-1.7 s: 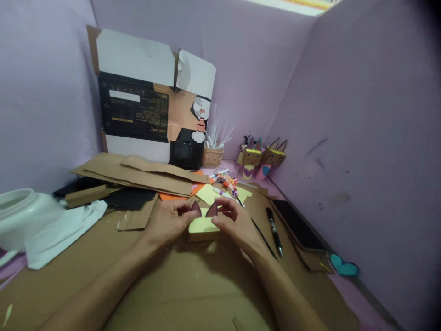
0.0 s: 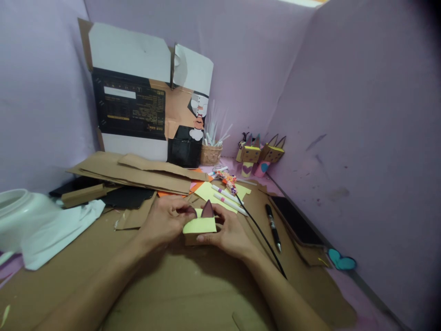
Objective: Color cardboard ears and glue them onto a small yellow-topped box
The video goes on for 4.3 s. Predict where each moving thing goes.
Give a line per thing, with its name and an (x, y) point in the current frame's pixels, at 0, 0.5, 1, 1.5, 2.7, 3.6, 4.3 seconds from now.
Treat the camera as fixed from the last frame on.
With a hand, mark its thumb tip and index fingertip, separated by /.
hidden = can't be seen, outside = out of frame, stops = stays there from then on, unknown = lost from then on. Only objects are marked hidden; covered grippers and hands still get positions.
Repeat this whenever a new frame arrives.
small yellow-topped cardboard box with ears: (200, 230) (202, 228) (200, 227) (199, 229) (199, 213) (209, 222) (203, 225)
left hand: (193, 212)/(194, 219) (193, 210)/(192, 208) (195, 213)/(194, 213) (197, 210)/(192, 214) (194, 220)/(200, 197) (184, 227)/(208, 209) (206, 233)/(217, 212)
right hand: (195, 242)/(201, 214) (197, 237)/(202, 210) (197, 237)/(203, 211) (196, 241)/(201, 211) (212, 226)/(220, 190) (216, 224)/(213, 220) (218, 221)/(212, 220)

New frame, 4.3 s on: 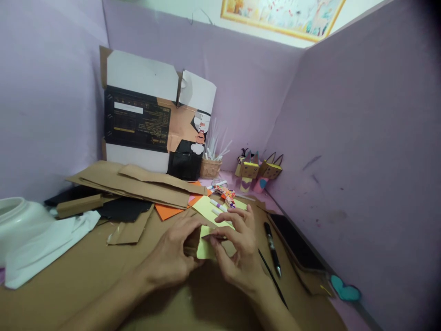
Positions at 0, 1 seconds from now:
small yellow-topped cardboard box with ears: (201, 244) (185, 268)
left hand: (203, 252)/(215, 230) (191, 266)/(204, 240)
right hand: (216, 240)/(210, 239) (204, 249)/(204, 248)

